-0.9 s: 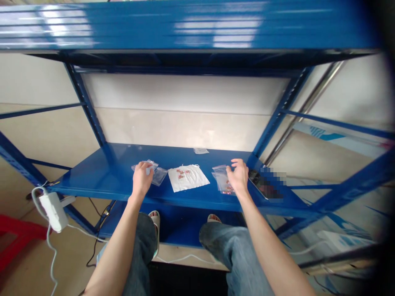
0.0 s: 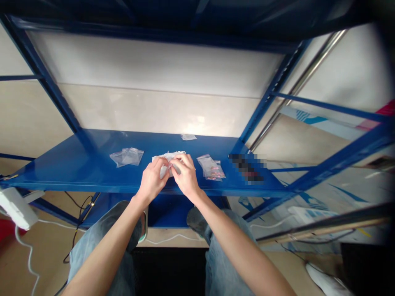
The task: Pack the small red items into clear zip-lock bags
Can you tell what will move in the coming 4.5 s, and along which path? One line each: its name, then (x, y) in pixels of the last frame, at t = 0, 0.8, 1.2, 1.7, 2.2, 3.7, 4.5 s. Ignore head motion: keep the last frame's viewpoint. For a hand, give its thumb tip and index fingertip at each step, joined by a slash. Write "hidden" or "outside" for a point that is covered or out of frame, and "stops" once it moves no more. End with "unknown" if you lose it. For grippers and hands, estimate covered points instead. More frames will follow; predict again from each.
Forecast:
clear zip-lock bag: (165, 169) hidden hidden (162, 171) (162, 171) (157, 167) (158, 181)
left hand: (167, 169)/(169, 165) (163, 173)/(169, 171) (169, 179)/(177, 175) (159, 168)/(160, 168) (163, 169)/(168, 165) (157, 158)/(160, 157) (170, 170)/(170, 173)
right hand: (172, 165)/(167, 165) (168, 181)/(157, 180) (167, 186)/(159, 185) (170, 169)/(160, 169) (175, 158)/(175, 159) (182, 151)/(179, 152) (163, 161)/(163, 161)

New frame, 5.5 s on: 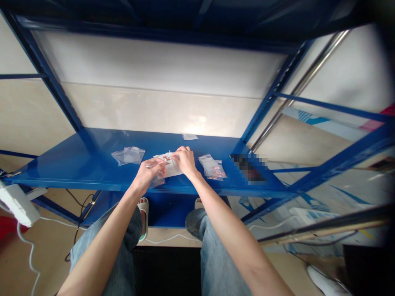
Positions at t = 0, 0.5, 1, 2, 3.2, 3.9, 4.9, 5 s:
clear zip-lock bag: (158, 176) (159, 178) (161, 178) (163, 181) (166, 187) (170, 173) (171, 178) (171, 179)
left hand: (167, 162)/(166, 165) (172, 167)/(170, 170) (172, 166)/(170, 168) (171, 166)/(174, 168) (178, 176)/(179, 181) (170, 161)/(173, 167) (169, 161)/(169, 170) (170, 163)/(170, 172)
right hand: (173, 156)/(172, 157) (166, 155)/(166, 156) (176, 155)/(173, 157) (179, 158)/(175, 159) (170, 168)/(171, 175) (176, 159)/(178, 158) (171, 162)/(174, 169) (170, 163)/(172, 169)

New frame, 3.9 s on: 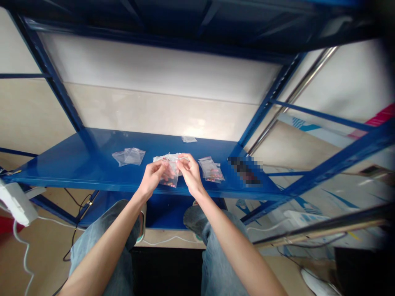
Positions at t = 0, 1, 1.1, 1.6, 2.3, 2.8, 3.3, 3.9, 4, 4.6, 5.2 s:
clear zip-lock bag: (170, 174) (171, 179) (170, 181) (167, 176) (181, 176) (210, 167) (205, 166) (212, 170) stops
clear zip-lock bag: hidden hidden hidden hidden hidden hidden (129, 154) (170, 167) (171, 166) (166, 169) (165, 169)
left hand: (171, 163)/(173, 169) (169, 163)/(169, 172) (170, 165)/(170, 173) (162, 159)/(163, 168) (175, 167)/(172, 178) (135, 151)/(136, 154) (136, 155)/(138, 157) (172, 172)/(176, 168) (173, 173)/(176, 169) (169, 168)/(171, 164) (173, 168)/(177, 172)
right hand: (176, 161)/(178, 160) (172, 164)/(174, 171) (170, 165)/(172, 171) (168, 160)/(174, 170) (184, 160)/(184, 167) (217, 151)/(216, 154) (211, 156)/(210, 148) (177, 162)/(173, 160) (177, 162)/(171, 158) (171, 166)/(166, 166) (170, 166)/(166, 166)

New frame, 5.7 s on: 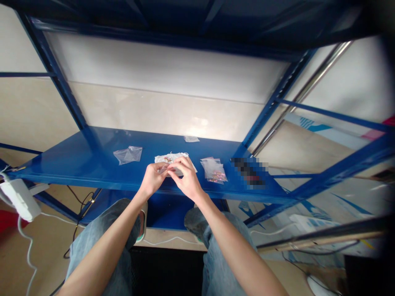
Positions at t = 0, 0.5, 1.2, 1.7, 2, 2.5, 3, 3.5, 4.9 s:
clear zip-lock bag: (167, 172) (166, 174) (158, 169) (153, 167) (159, 170) (156, 169) (155, 166) (154, 170) (157, 175)
left hand: (171, 169)/(174, 170) (170, 174)/(176, 171) (165, 170)/(167, 170) (160, 163)/(161, 161) (163, 167)/(164, 167) (163, 166)/(164, 166) (164, 164)/(163, 165) (159, 158)/(160, 160) (164, 161)/(168, 162)
right hand: (170, 170)/(168, 170) (170, 179)/(161, 178) (164, 181)/(155, 180) (170, 162)/(167, 163) (168, 162)/(164, 162) (170, 162)/(166, 163) (162, 158)/(160, 158) (171, 161)/(165, 163) (175, 155)/(172, 156)

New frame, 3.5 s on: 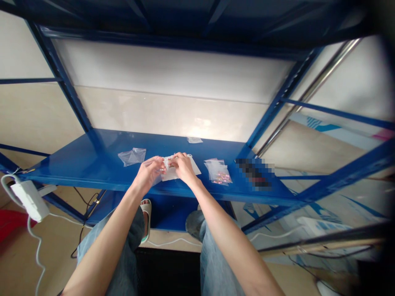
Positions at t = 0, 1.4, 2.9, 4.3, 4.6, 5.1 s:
clear zip-lock bag: (158, 173) (162, 177) (160, 178) (158, 178) (161, 180) (170, 178)
left hand: (163, 160)/(164, 162) (168, 163)/(172, 164) (169, 164)/(170, 170) (169, 165)/(169, 169) (173, 169)/(173, 173) (179, 178)/(182, 172)
right hand: (174, 163)/(168, 165) (178, 157)/(175, 158) (176, 160)/(173, 162) (173, 157)/(171, 158) (168, 161)/(166, 161) (176, 161)/(174, 165)

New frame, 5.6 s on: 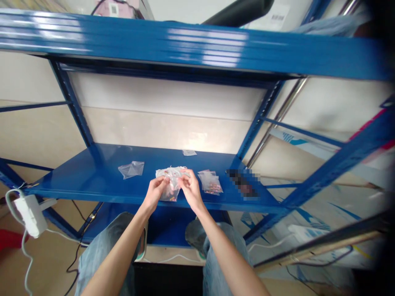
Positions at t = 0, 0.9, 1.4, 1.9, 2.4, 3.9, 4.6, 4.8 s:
clear zip-lock bag: (171, 187) (172, 193) (174, 197) (170, 191) (193, 181) (210, 182) stops
clear zip-lock bag: hidden hidden (130, 171) (130, 171) (130, 171) (171, 179) (167, 186) (169, 187)
left hand: (170, 178)/(171, 185) (168, 180)/(167, 187) (176, 184)/(176, 189) (170, 181)/(172, 189) (162, 175)/(165, 166) (171, 179)/(164, 168) (172, 183)/(177, 180) (176, 186)/(180, 183)
right hand: (177, 178)/(180, 173) (175, 180)/(177, 188) (175, 183)/(180, 191) (174, 182)/(176, 185) (201, 168)/(199, 171) (179, 171)/(176, 168) (177, 184)/(170, 184) (178, 186)/(172, 189)

